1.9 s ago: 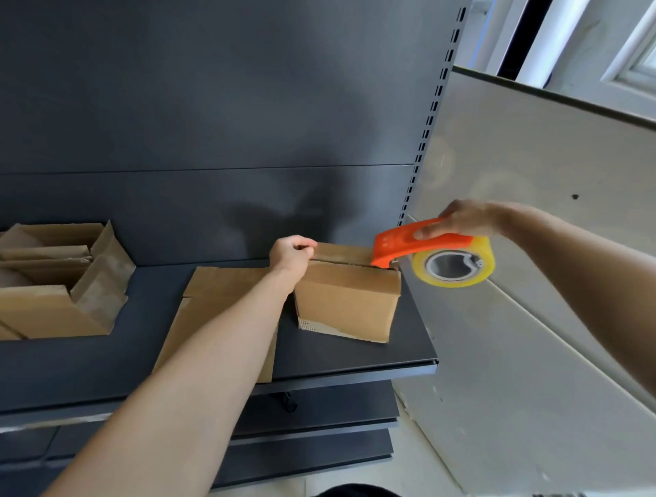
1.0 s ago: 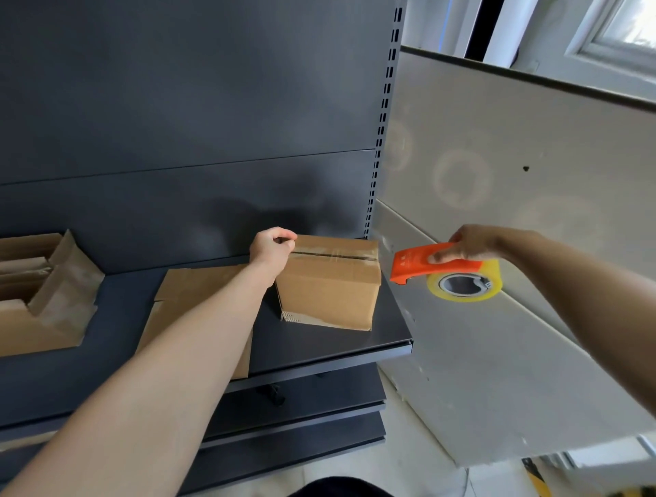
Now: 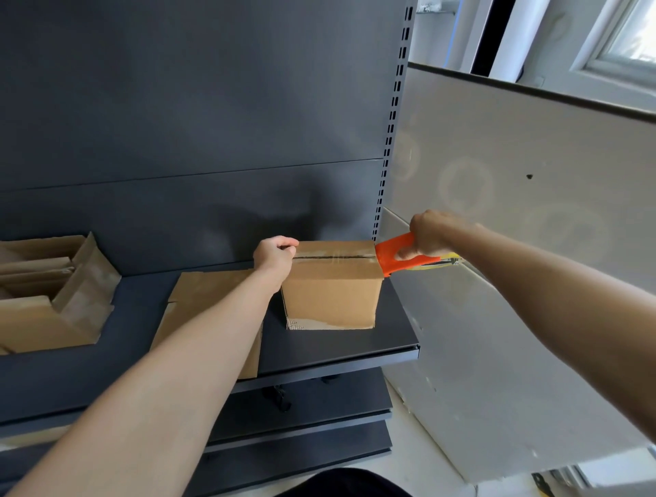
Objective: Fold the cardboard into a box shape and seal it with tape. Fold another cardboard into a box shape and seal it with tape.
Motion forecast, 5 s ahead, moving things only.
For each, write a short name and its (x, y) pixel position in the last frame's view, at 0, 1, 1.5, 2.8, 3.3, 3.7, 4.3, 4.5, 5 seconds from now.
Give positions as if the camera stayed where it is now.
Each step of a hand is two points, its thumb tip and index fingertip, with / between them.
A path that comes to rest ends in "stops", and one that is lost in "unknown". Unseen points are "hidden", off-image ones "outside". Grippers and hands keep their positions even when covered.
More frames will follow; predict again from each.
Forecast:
small brown cardboard box: (331, 286) (324, 286) (321, 283) (307, 280) (319, 301) (309, 268) (296, 275) (294, 279) (301, 275)
foldable brown cardboard box: (203, 304) (203, 304) (203, 304) (203, 304) (203, 304) (203, 304) (203, 304) (198, 324) (196, 323)
orange tape dispenser with yellow roll: (412, 255) (390, 260) (377, 269) (329, 276) stops
left hand: (287, 246)/(296, 241) (305, 252)/(297, 240) (300, 252)/(291, 237) (262, 276)/(268, 248) (279, 277)/(269, 267) (266, 225)/(262, 257) (223, 297)/(208, 295) (212, 304)/(200, 307) (234, 284)/(214, 278)
right hand: (392, 257)/(417, 242) (384, 261)/(401, 257) (373, 250)/(373, 259) (370, 219)/(360, 260) (348, 266)/(367, 274) (351, 220)/(348, 245) (326, 236)/(321, 234) (292, 230)/(291, 223) (332, 242)/(344, 230)

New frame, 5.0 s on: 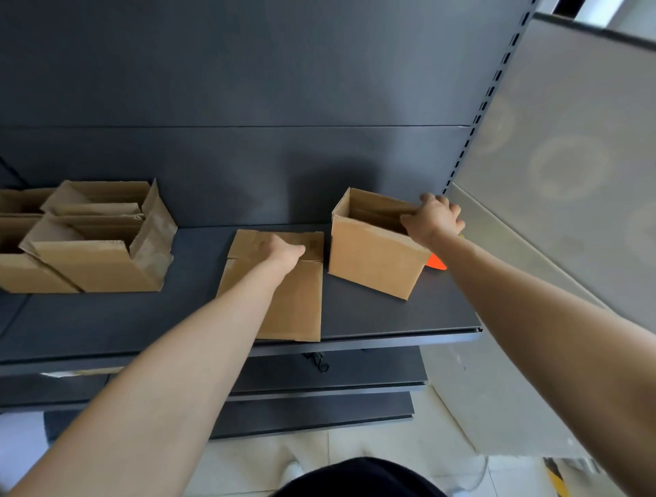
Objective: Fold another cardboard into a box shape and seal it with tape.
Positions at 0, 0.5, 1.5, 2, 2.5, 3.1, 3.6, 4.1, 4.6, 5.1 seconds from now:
small brown cardboard box: (377, 246) (362, 252) (316, 246) (261, 240) (267, 224) stops
foldable brown cardboard box: (279, 286) (262, 282) (196, 230) (168, 123) (378, 145) (376, 266) (387, 264) (401, 265) (402, 267) (395, 269)
left hand: (301, 248)/(277, 240) (256, 288)/(223, 281) (175, 220)/(144, 198) (143, 124)/(116, 88) (340, 122)/(324, 112) (360, 230)/(356, 223) (378, 232)/(382, 232) (384, 237)/(378, 213) (399, 254)/(383, 219) (360, 221)/(380, 209)
right hand: (411, 215)/(422, 202) (396, 226)/(409, 236) (338, 223)/(342, 230) (286, 214)/(290, 223) (404, 156)/(393, 186) (375, 203)/(376, 217) (376, 212)/(376, 225) (409, 221)/(396, 218) (411, 224)/(397, 199) (436, 222)/(416, 200)

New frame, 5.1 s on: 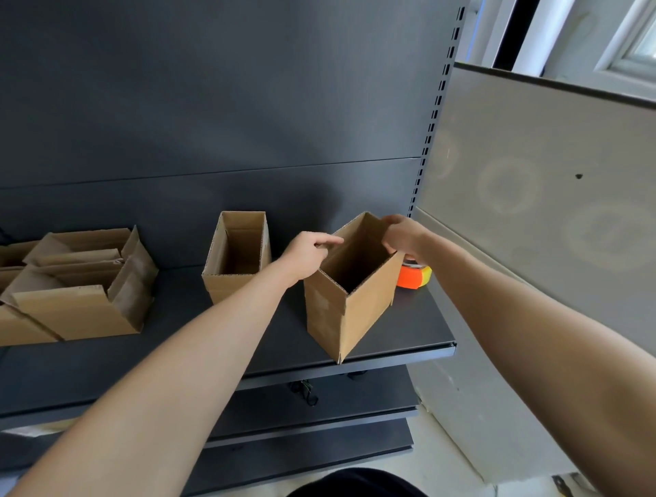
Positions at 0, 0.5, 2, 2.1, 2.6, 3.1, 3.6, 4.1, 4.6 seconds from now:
left hand: (323, 248)/(342, 236) (325, 243)/(343, 238) (316, 261)/(315, 225) (316, 262)/(315, 225) (319, 264)/(317, 221) (305, 250)/(310, 226) (314, 265)/(317, 245) (325, 270)/(314, 242) (340, 260)/(320, 244)
right hand: (394, 244)/(376, 226) (385, 261)/(380, 236) (375, 225)/(391, 236) (377, 224)/(390, 238) (379, 226)/(394, 242) (379, 226)/(395, 240) (392, 217)/(390, 243) (396, 248)/(389, 245) (392, 263)/(389, 245)

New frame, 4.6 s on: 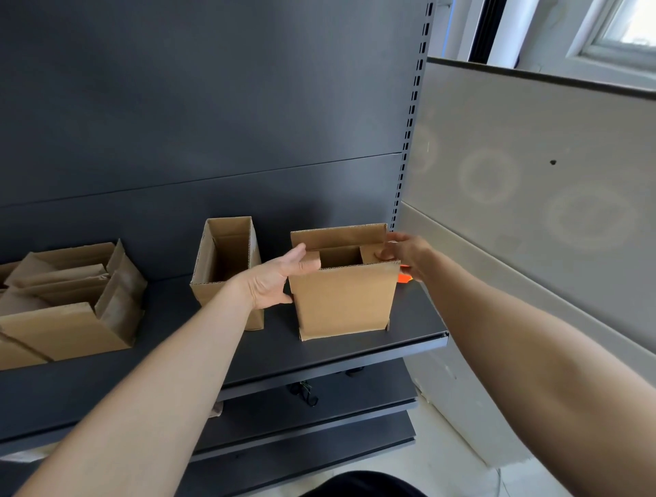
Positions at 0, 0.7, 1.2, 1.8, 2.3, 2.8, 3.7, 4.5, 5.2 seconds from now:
orange tape dispenser with yellow roll: (405, 275) (405, 275) (405, 275) (405, 275) (392, 253) (390, 215) (375, 229) stops
left hand: (327, 260)/(307, 245) (324, 273)/(289, 231) (329, 268)/(325, 260) (337, 265)/(337, 263) (336, 265)/(337, 262) (338, 264)/(338, 260) (335, 231)/(346, 241) (342, 229)/(349, 229) (325, 236)/(330, 235)
right hand: (380, 259)/(376, 241) (374, 217)/(373, 242) (371, 261)/(369, 246) (381, 243)/(377, 243) (391, 244)/(394, 244) (375, 179)/(392, 202) (360, 192)/(379, 215) (362, 187)/(379, 210) (353, 189)/(377, 213)

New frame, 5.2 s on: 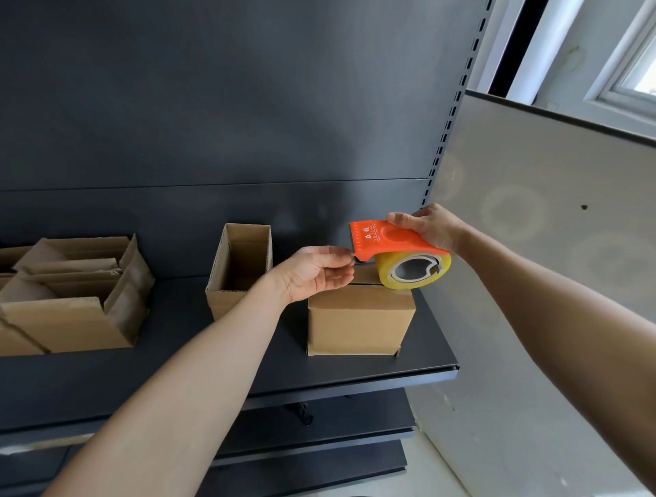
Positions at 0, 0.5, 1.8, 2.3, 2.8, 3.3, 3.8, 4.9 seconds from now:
orange tape dispenser with yellow roll: (402, 253) (383, 256) (370, 262) (362, 262) (347, 259) (340, 258) (341, 256) (409, 255)
left hand: (350, 256)/(355, 256) (336, 263)/(341, 260) (300, 259)/(296, 262) (293, 260)/(286, 264) (284, 266)/(281, 267) (287, 280)/(288, 279) (289, 290)/(291, 292) (323, 262)/(317, 265)
right hand: (384, 212)/(404, 238) (369, 223)/(392, 246) (350, 237)/(386, 240) (343, 238)/(377, 241) (334, 234)/(368, 236) (330, 235)/(362, 239) (331, 236)/(360, 239) (368, 237)/(397, 244)

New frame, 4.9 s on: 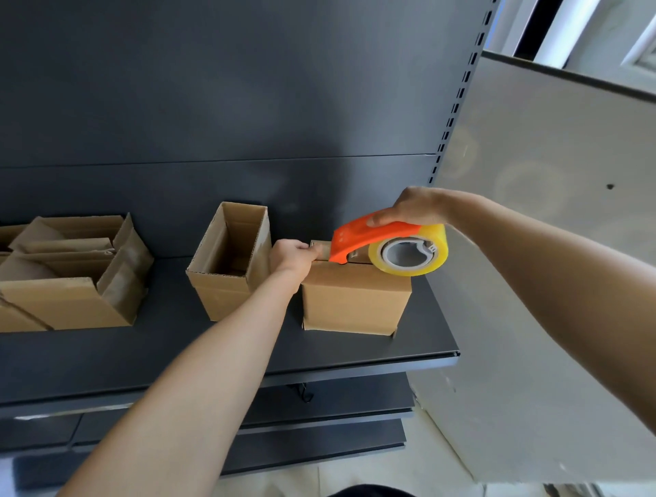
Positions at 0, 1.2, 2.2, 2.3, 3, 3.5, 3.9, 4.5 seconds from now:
foldable brown cardboard box: (354, 292) (365, 289) (358, 293) (359, 293) (353, 299) (346, 293) (337, 294) (340, 294)
orange tape dispenser with yellow roll: (393, 244) (503, 286) (424, 270) (418, 281) stops
left hand: (318, 244)/(312, 247) (325, 244)/(312, 243) (326, 240)/(315, 246) (325, 239)/(314, 250) (350, 268)/(308, 237) (341, 289)/(317, 246) (336, 312)/(314, 271) (331, 320)/(317, 277)
right hand: (364, 219)/(396, 226) (438, 270)/(466, 267) (391, 254)/(394, 261) (386, 257)/(380, 259) (358, 292)/(363, 289) (348, 259)/(364, 222) (348, 254)/(356, 238) (348, 249)/(354, 228)

